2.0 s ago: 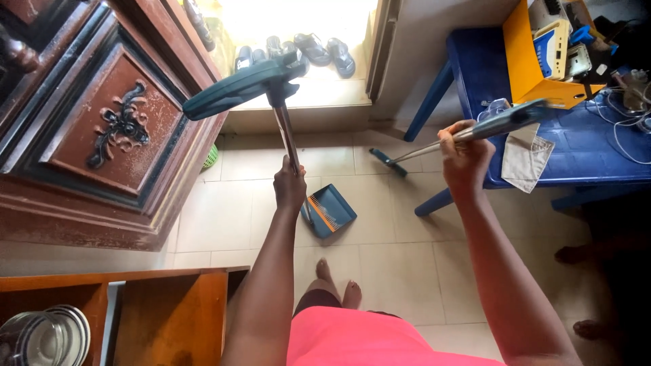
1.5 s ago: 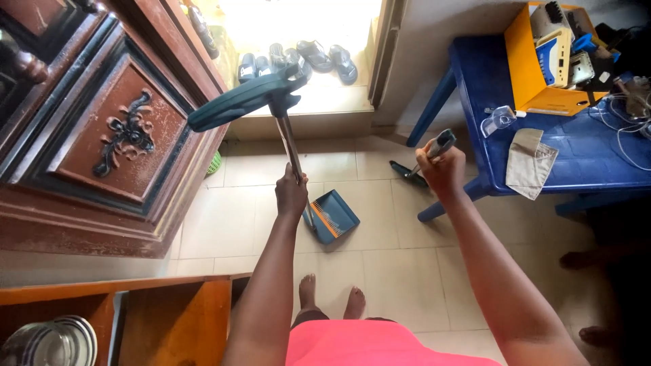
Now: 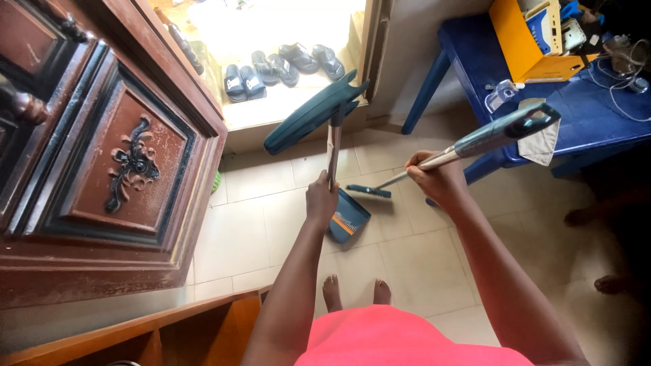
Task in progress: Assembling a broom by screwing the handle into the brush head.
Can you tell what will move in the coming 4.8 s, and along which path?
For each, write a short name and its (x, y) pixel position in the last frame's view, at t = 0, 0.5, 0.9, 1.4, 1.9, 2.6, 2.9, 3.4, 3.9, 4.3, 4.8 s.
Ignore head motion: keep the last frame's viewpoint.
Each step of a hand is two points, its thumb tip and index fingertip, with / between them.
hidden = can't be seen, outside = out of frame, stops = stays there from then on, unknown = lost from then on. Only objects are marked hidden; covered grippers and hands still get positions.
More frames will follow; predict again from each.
teal broom with metal handle: (437, 161) (382, 194) (395, 211) (430, 213) (399, 207) (425, 171) (397, 170) (400, 185) (390, 177) (372, 203) (412, 171)
right hand: (408, 170)/(408, 170) (370, 191)/(370, 188) (395, 216)/(388, 213) (412, 218)/(407, 215) (382, 204)/(388, 206) (398, 181)/(397, 181) (388, 177)/(390, 178) (375, 204)/(377, 205) (379, 181)/(379, 182) (370, 207)/(367, 205) (387, 188)/(387, 187)

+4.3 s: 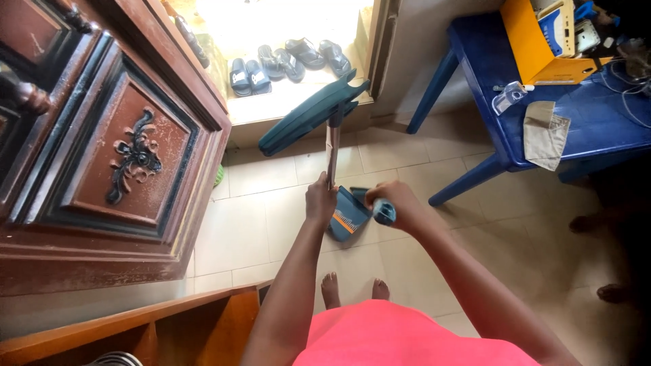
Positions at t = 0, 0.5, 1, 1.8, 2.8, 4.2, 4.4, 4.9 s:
teal broom with metal handle: (376, 204) (419, 174) (379, 207) (450, 176) (401, 153) (380, 141) (358, 149) (355, 182)
teal long-handled dustpan: (332, 163) (331, 163) (330, 164) (302, 159) (314, 161) stops
left hand: (336, 186)/(330, 181) (336, 188)/(331, 181) (335, 188)/(329, 183) (313, 183)/(311, 180) (313, 188)/(315, 185) (315, 193)/(315, 187) stops
right hand: (374, 209)/(371, 207) (392, 190)/(393, 189) (374, 205)/(374, 205) (423, 187)/(423, 184) (369, 181)/(369, 184) (365, 164)/(366, 166) (359, 171)/(364, 171) (344, 204)/(346, 204)

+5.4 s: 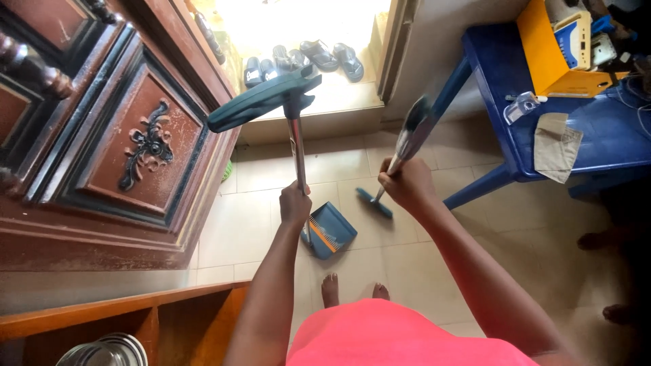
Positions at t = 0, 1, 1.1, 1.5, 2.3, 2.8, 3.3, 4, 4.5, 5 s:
teal broom with metal handle: (397, 163) (392, 164) (398, 160) (404, 173) (363, 154) (388, 122) (429, 65) (460, 6) (453, 3) outside
teal long-handled dustpan: (299, 165) (307, 164) (307, 165) (286, 161) (298, 163) (279, 135) (296, 96) (342, 58) (346, 57) (341, 71)
left hand: (303, 192)/(308, 190) (305, 193)/(309, 191) (306, 192)/(310, 189) (288, 190)/(293, 187) (291, 191)/(297, 187) (283, 169)/(288, 166) (305, 124)/(308, 121) (349, 85)/(351, 79) (357, 79)/(353, 75) (355, 92)/(351, 82)
right hand: (382, 176)/(383, 181) (361, 190)/(361, 191) (370, 184)/(369, 185) (387, 183)/(392, 182) (328, 170)/(337, 177) (343, 149)/(346, 155) (379, 91)/(387, 99) (416, 36)/(424, 42) (413, 34)/(421, 38) (414, 27)/(421, 34)

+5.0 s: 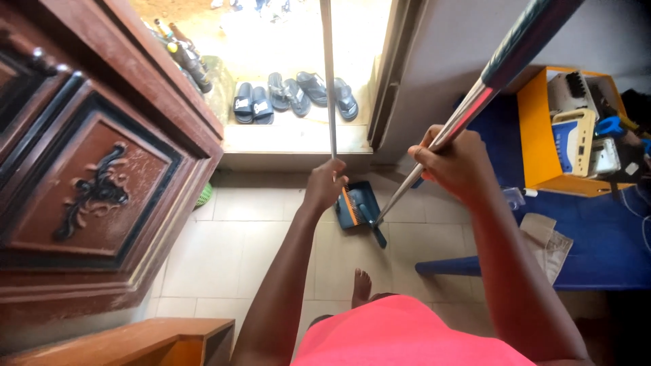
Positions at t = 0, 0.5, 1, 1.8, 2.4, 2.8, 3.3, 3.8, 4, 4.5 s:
teal broom with metal handle: (458, 120) (377, 176) (308, 275) (305, 323) (294, 358) outside outside (303, 341) (300, 338) (277, 357)
teal long-handled dustpan: (334, 150) (176, 357) stops
left hand: (346, 178)/(344, 165) (344, 244)/(332, 199) (316, 296)/(305, 290) (303, 331)/(302, 335) (304, 315)/(310, 312) (325, 345)/(318, 337) (333, 357)/(331, 353) (322, 303)/(323, 315) (319, 308)/(316, 317) (296, 320)/(298, 319)
right hand: (413, 149)/(420, 157) (342, 208)/(356, 212) (267, 318)/(276, 294) outside/(286, 349) outside outside outside outside outside outside

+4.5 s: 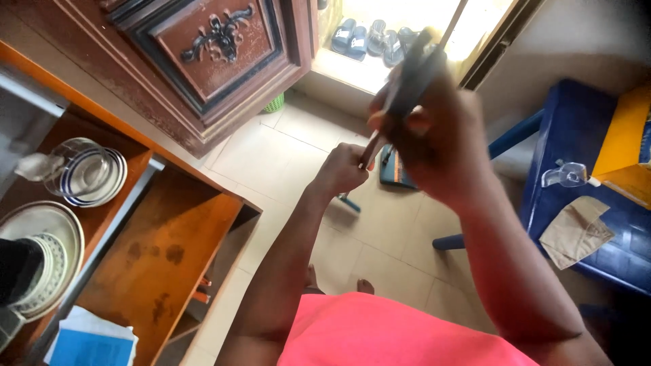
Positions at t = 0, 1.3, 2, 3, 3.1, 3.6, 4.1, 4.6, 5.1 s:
teal broom with metal handle: (376, 140) (295, 113) (305, 95) (319, 49) (318, 54) (287, 87) (311, 58) (320, 17) (323, 39)
left hand: (363, 169)/(365, 169) (315, 144)/(313, 144) (298, 127)/(298, 123) (319, 97)/(320, 95) (309, 101)/(316, 98) (279, 119)/(281, 114) (316, 100)/(319, 95) (307, 69)/(318, 64) (318, 84)/(319, 82)
right hand: (372, 121)/(381, 94) (251, 97)/(262, 70) (292, 55)/(330, 39) outside outside (282, 46)/(297, 26) outside outside outside

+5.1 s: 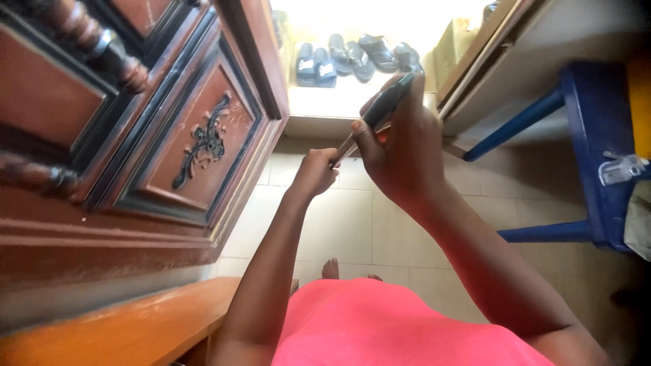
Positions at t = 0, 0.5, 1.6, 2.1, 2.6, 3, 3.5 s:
teal broom with metal handle: (349, 146) (396, 141) (397, 140) (430, 137) (427, 151) (434, 183) (445, 191)
left hand: (337, 171)/(336, 168) (371, 174)/(374, 172) (384, 166)/(397, 156) (396, 161)/(405, 157) (393, 175)/(403, 175) (392, 194)/(404, 199) (389, 197)/(401, 194)
right hand: (357, 117)/(385, 89) (416, 97)/(486, 32) (411, 96)/(444, 78) (473, 120)/(566, 76) (418, 140)/(460, 138) (456, 158)/(524, 157) (510, 185)/(603, 168)

